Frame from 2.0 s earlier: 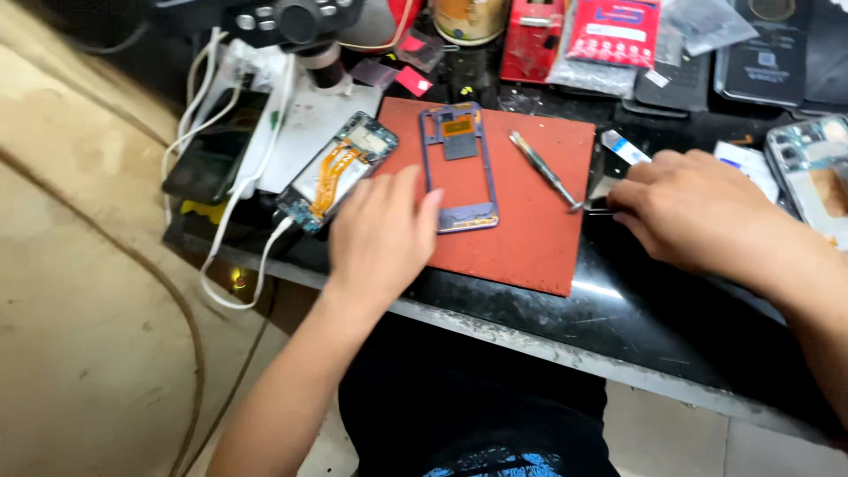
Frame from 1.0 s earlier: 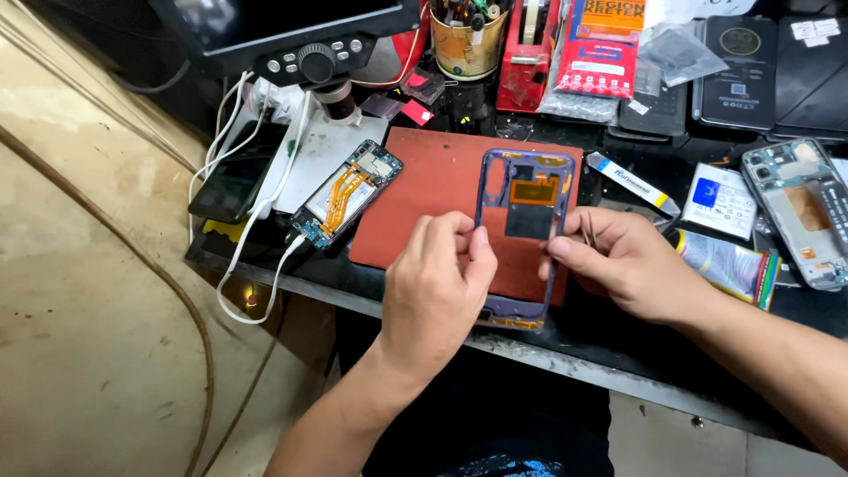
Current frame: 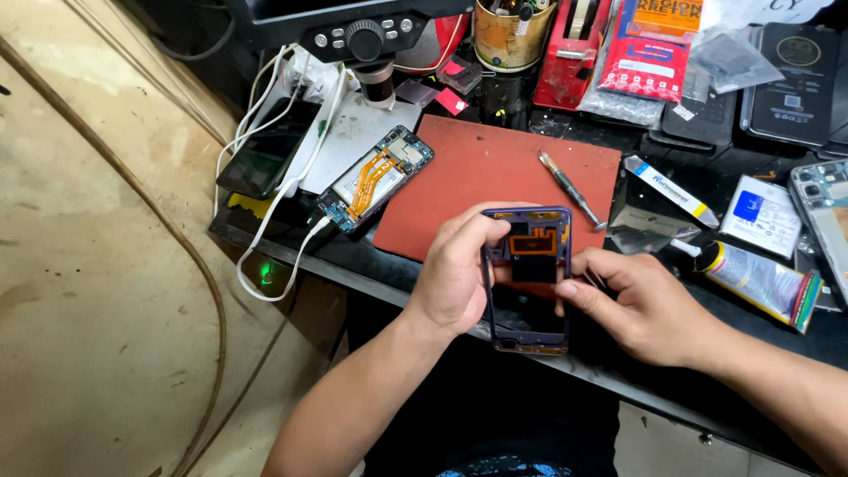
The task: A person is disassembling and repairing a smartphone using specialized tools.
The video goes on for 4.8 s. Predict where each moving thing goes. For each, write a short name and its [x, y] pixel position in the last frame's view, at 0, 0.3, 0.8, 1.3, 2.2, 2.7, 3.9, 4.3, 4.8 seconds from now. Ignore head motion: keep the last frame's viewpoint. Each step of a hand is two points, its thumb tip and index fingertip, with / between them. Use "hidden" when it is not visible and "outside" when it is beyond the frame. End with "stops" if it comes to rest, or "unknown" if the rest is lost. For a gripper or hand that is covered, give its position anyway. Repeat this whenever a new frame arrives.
purple phone midframe: [529, 280] [528, 281] [525, 282] [528, 274] [531, 273] [529, 271] [538, 303] stops
metal tweezers: [595, 280] [593, 279] [590, 278] [589, 267] [591, 263] [588, 261] [544, 245] stops
left hand: [501, 223]/[532, 208] [502, 231]/[527, 214] [499, 237]/[524, 212] [503, 221]/[520, 194] [509, 222]/[524, 194] [505, 214]/[521, 191] [530, 265]/[546, 217] [534, 267]/[558, 221] [531, 264]/[555, 217]
right hand: [563, 289]/[562, 306] [559, 287]/[563, 306] [556, 284]/[559, 307] [556, 273]/[551, 285] [559, 269]/[554, 281] [557, 267]/[552, 279] [583, 256]/[556, 240] [584, 266]/[560, 234] [586, 265]/[563, 237]

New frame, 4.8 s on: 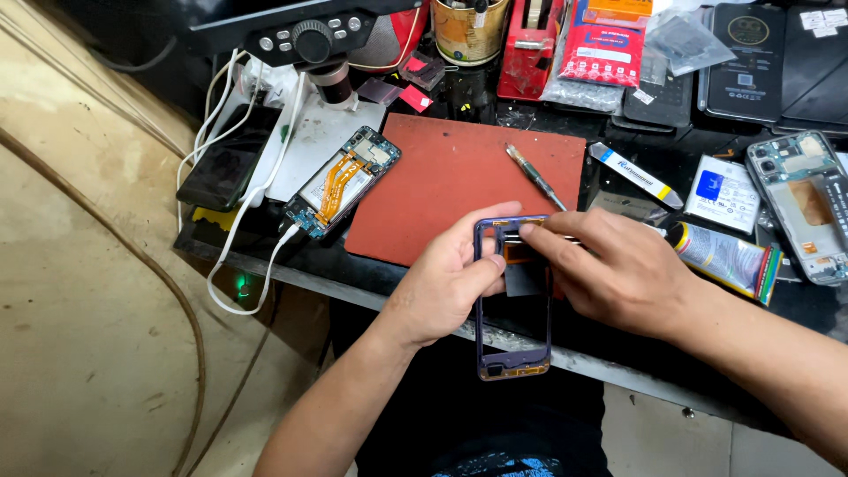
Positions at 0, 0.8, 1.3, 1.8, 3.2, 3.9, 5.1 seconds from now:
purple phone midframe: [513, 297] [521, 296] [525, 325] [511, 324] [508, 327] [497, 326] [507, 328]
metal tweezers: [515, 237] [515, 247] [525, 238] [507, 254] [527, 254] [514, 260] [519, 261]
left hand: [499, 259]/[521, 210] [504, 267]/[531, 215] [501, 255]/[516, 206] [466, 238]/[509, 198] [488, 237]/[528, 209] [470, 238]/[512, 206] [482, 237]/[522, 206]
right hand: [553, 255]/[527, 230] [568, 261]/[525, 245] [550, 254]/[528, 231] [548, 268]/[518, 249] [558, 261]/[543, 253] [549, 284]/[528, 254] [562, 270]/[533, 254]

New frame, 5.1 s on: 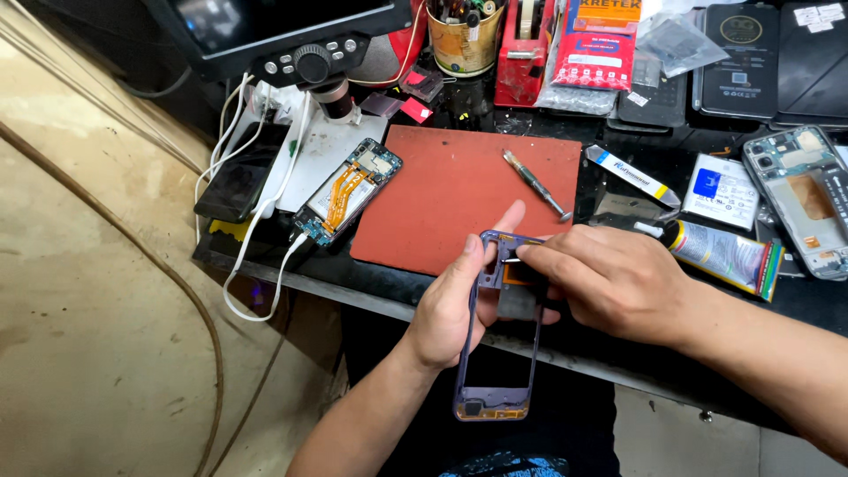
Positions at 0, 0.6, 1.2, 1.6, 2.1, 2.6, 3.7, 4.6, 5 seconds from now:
purple phone midframe: [504, 325] [497, 332] [489, 324] [477, 302] [493, 318] [499, 303] [482, 299] [493, 306] [496, 307]
metal tweezers: [513, 260] [515, 289] [508, 344] [504, 422] [495, 269] [500, 255] hidden [495, 259] [497, 259]
left hand: [476, 238]/[517, 208] [472, 242]/[524, 214] [464, 237]/[514, 205] [444, 220]/[487, 191] [456, 234]/[504, 200] [468, 220]/[511, 189] [444, 219]/[482, 189] [450, 226]/[494, 191] [455, 228]/[499, 192]
right hand: [555, 267]/[525, 253] [564, 301]/[524, 280] [574, 376]/[518, 331] [570, 435]/[512, 397] [545, 286]/[512, 266] [536, 268]/[506, 248] [556, 232]/[542, 228] [530, 269]/[509, 250] [530, 269]/[505, 249]

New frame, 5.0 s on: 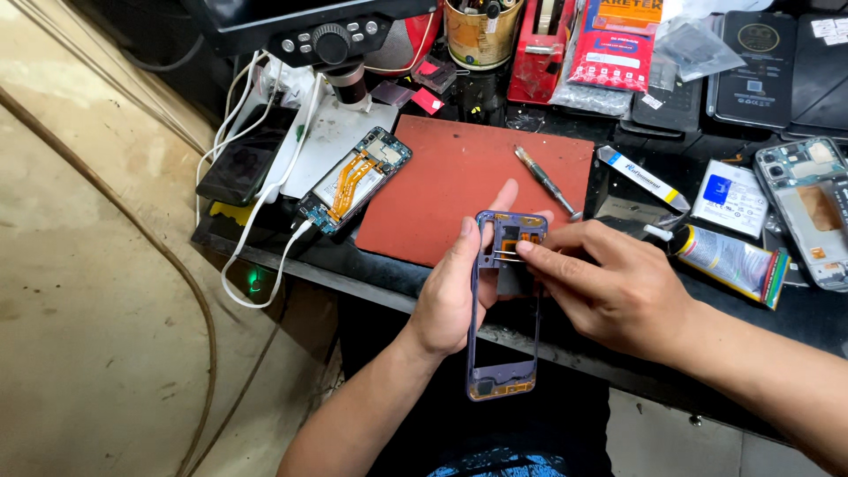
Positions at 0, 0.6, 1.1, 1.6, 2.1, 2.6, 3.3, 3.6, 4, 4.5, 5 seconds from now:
purple phone midframe: [506, 305] [511, 307] [499, 300] [494, 297] [483, 282] [522, 284] [531, 280] [519, 291] [513, 292] [514, 296] [511, 290]
metal tweezers: [510, 256] [522, 260] [515, 300] [508, 269] [515, 280] [521, 292] [532, 266] [537, 255] [505, 255] stops
left hand: [469, 222]/[513, 188] [477, 221]/[520, 188] [468, 214]/[507, 185] [455, 217]/[500, 179] [423, 209]/[469, 158] [473, 225]/[521, 182] [482, 233]/[533, 184] [460, 224]/[515, 177] [453, 219]/[518, 182] [459, 222]/[529, 189] [453, 215]/[520, 180]
right hand: [542, 268]/[520, 246] [559, 265]/[534, 259] [554, 305]/[531, 295] [540, 284]/[522, 258] [563, 223]/[577, 221] [525, 290]/[522, 260] [528, 266]/[524, 263] [554, 270]/[531, 223] [542, 271]/[521, 252] [543, 275]/[516, 259] [539, 263]/[518, 246]

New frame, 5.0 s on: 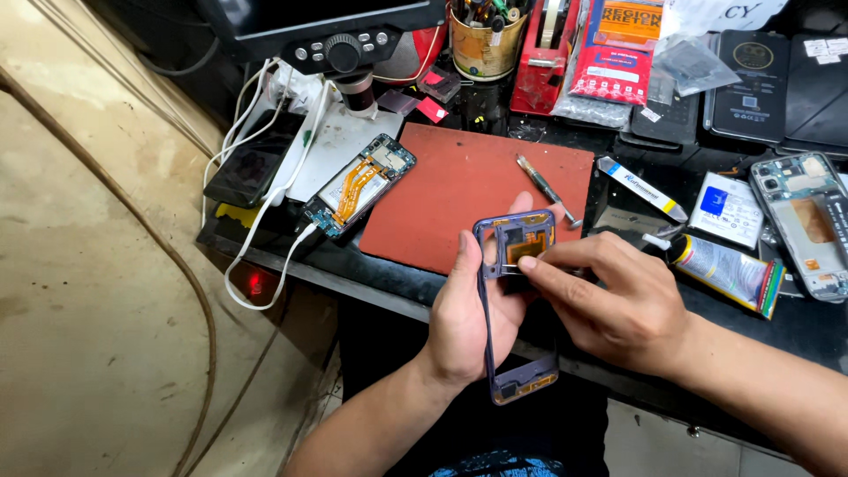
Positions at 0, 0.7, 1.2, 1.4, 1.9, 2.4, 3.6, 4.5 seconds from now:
purple phone midframe: [518, 306] [523, 309] [527, 303] [528, 305] [530, 314] [514, 303] [475, 322] [486, 320]
metal tweezers: [514, 270] [523, 270] [516, 265] [519, 263] [525, 278] [535, 273] [536, 264] [525, 274]
left hand: [462, 231]/[528, 198] [469, 227]/[537, 195] [475, 232]/[535, 196] [476, 228]/[535, 196] [475, 228]/[535, 202] [452, 220]/[501, 194] [410, 244]/[491, 215] [421, 245]/[512, 237]
right hand: [547, 281]/[527, 264] [552, 285]/[534, 268] [553, 276]/[527, 262] [563, 282]/[531, 254] [562, 290]/[536, 272] [555, 286]/[542, 255] [563, 276]/[545, 259] [552, 283]/[528, 259]

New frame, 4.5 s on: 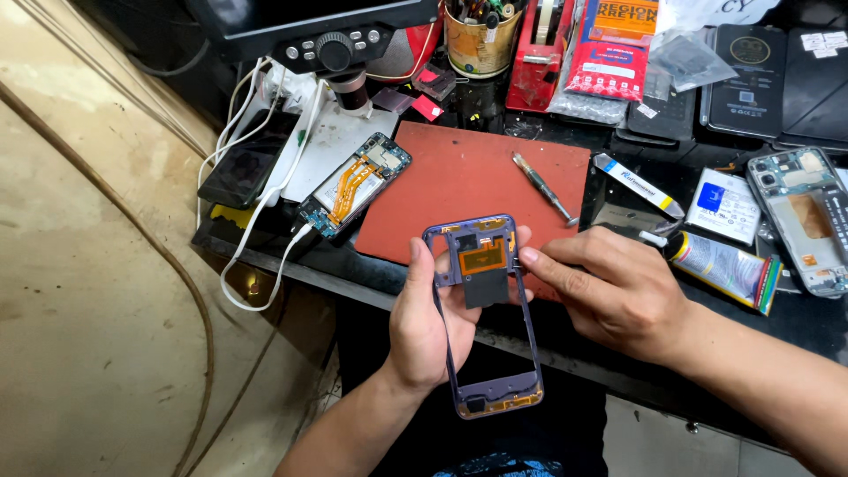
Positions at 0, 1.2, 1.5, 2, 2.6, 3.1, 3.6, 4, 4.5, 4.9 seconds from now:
purple phone midframe: [482, 315] [479, 311] [478, 302] [474, 306] [471, 301] [471, 300] [456, 290] [433, 285] [444, 234] [433, 241]
metal tweezers: [521, 269] [519, 265] [525, 251] [529, 260] [524, 264] [524, 265] [525, 265] [508, 244] [491, 223] [422, 193]
left hand: [417, 241]/[508, 233] [420, 235]/[512, 229] [422, 220]/[508, 216] [425, 219]/[509, 224] [427, 215]/[508, 223] [429, 216]/[509, 224] [409, 208]/[487, 213] [387, 212]/[446, 213] [431, 173]/[421, 202] [376, 192]/[394, 181]
right hand: [548, 278]/[524, 254] [538, 278]/[527, 256] [553, 255]/[534, 243] [542, 267]/[539, 259] [535, 274]/[530, 264] [530, 280]/[526, 267] [537, 272]/[519, 265] [531, 278]/[519, 275] [498, 240]/[509, 240] [433, 204]/[447, 215]

